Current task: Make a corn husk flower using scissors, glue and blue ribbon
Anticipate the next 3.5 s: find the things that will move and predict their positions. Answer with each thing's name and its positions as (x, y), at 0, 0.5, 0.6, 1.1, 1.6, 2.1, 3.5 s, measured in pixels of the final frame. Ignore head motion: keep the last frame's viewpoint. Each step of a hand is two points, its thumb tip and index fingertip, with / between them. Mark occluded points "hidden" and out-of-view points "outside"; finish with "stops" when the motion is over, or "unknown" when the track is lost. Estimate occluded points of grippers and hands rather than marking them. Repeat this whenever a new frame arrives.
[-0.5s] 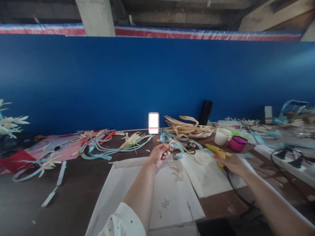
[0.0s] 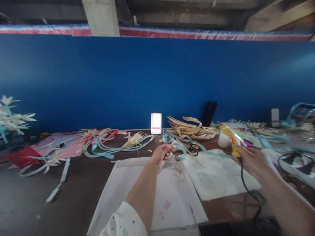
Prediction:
yellow hot glue gun: (199, 129) (188, 117) (182, 118) (182, 132) (181, 139) stops
small corn husk piece: (172, 145) (164, 140) (162, 139) stops
left hand: (173, 146)/(173, 149) (164, 140)/(164, 142) stops

